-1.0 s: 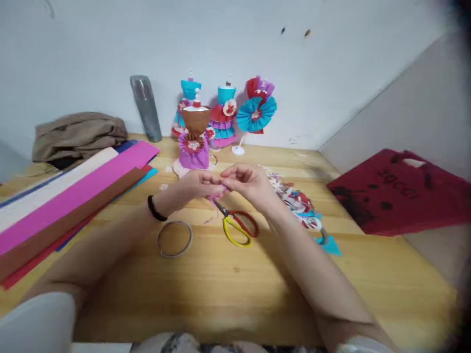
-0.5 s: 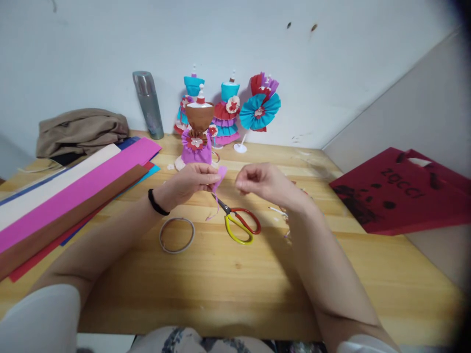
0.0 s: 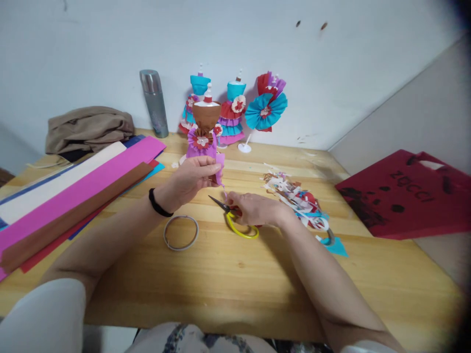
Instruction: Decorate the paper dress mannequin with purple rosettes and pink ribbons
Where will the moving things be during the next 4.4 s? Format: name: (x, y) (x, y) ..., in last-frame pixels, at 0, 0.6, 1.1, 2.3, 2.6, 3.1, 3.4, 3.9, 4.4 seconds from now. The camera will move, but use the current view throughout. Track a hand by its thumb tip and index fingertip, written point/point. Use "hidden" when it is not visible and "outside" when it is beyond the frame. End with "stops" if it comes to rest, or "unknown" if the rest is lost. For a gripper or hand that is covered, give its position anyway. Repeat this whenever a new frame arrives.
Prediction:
scissors with yellow and red handles: (235, 215) (292, 182) hidden (281, 161) (301, 153) (312, 150) (305, 153) (262, 177) (261, 175)
narrow pink paper ribbon: (219, 170) (217, 163) (214, 159) (236, 172) (244, 163) (245, 166) (260, 164) (237, 174) (229, 175)
left hand: (227, 168)/(218, 174) (224, 156)/(217, 166) (221, 154)/(218, 160) (225, 182)/(220, 188) (218, 176)/(211, 182) (200, 192)/(195, 195) (198, 200)/(190, 204) (244, 192)/(246, 199) (231, 175)/(227, 182)
right hand: (239, 219)/(228, 208) (292, 190)/(279, 178) unknown

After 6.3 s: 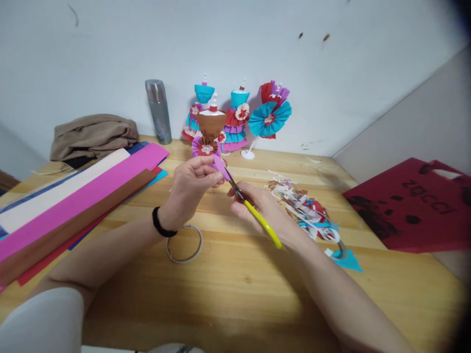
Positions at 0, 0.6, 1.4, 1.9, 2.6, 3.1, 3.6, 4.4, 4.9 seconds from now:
scissors with yellow and red handles: (247, 204) (242, 204) (252, 194) (262, 188) (267, 185) (247, 194) (252, 189) (248, 194) (246, 198)
narrow pink paper ribbon: (221, 168) (220, 169) (222, 176) (236, 185) (225, 179) (227, 185) (225, 177) (221, 169) (217, 164)
left hand: (227, 174)/(224, 163) (225, 173)/(219, 163) (228, 180)/(225, 166) (234, 187)/(230, 177) (228, 174)/(226, 180) (230, 176)/(225, 183) (232, 167)/(222, 174) (229, 162)/(216, 171) (223, 157)/(212, 167)
right hand: (226, 204)/(232, 204) (219, 203)/(227, 204) (229, 193)/(230, 184) (236, 191)/(241, 176) (244, 183)/(246, 175) (225, 199)/(225, 179) (235, 191)/(230, 182) (231, 203)/(228, 186) (229, 204)/(229, 196)

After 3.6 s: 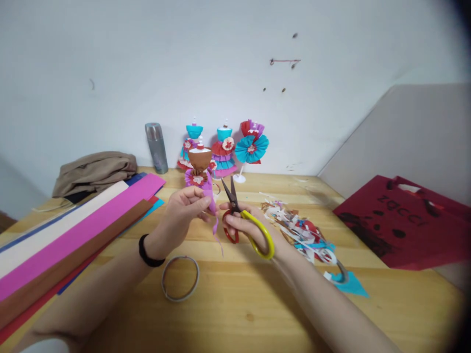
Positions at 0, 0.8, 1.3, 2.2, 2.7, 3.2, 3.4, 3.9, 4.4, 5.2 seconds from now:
scissors with yellow and red handles: (240, 216) (237, 221) (235, 225) (236, 221) (232, 221) (232, 225) (232, 227) (229, 228) (226, 230) (253, 208)
narrow pink paper ribbon: (213, 207) (210, 199) (207, 195) (213, 201) (209, 199) (204, 199) (206, 197) (211, 205) (209, 204) (229, 225)
left hand: (218, 199)/(211, 204) (215, 194)/(206, 201) (210, 190)/(203, 197) (218, 200)/(211, 209) (213, 191)/(208, 204) (206, 187)/(197, 194) (209, 190)/(201, 197) (213, 199)/(212, 207) (211, 197)/(210, 204) (236, 228)/(230, 237)
right hand: (224, 219)/(221, 210) (221, 231)/(219, 214) (219, 232)/(221, 224) (215, 231)/(219, 213) (218, 232)/(216, 222) unknown

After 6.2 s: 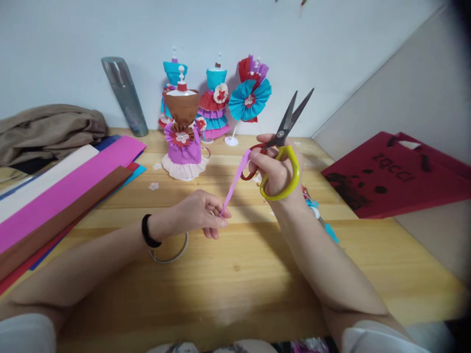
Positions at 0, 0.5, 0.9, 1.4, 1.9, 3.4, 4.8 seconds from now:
scissors with yellow and red handles: (277, 151) (262, 162) (255, 163) (221, 191) (218, 193) stops
narrow pink paper ribbon: (235, 180) (227, 181) (216, 186) (192, 158) stops
left hand: (230, 226)/(229, 220) (224, 190)/(227, 183) (219, 183)/(215, 190) (194, 158)/(195, 167) (193, 155)/(191, 163) (189, 156)/(188, 163) (192, 155)/(192, 164)
right hand: (251, 155)/(260, 136) (232, 170)/(239, 154) (231, 165)/(231, 158) (203, 193)/(209, 192) (201, 196)/(204, 194) (196, 194)/(205, 199) (199, 195)/(204, 205)

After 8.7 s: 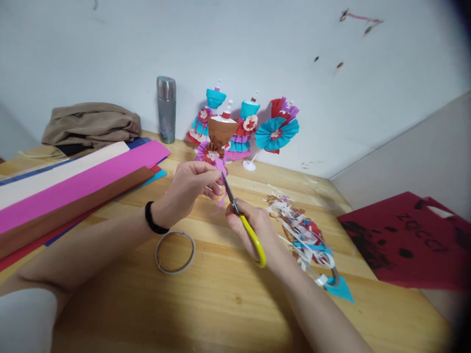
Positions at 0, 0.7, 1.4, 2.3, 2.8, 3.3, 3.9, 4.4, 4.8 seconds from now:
narrow pink paper ribbon: (222, 173) (224, 180) (222, 175) (223, 178) (223, 180) (226, 182) (227, 185) stops
left hand: (224, 175)/(222, 183) (226, 177)/(224, 185) (222, 170)/(223, 181) (225, 177)/(224, 186) (224, 179)/(224, 187) (224, 183)/(224, 192) (224, 184)/(223, 195) stops

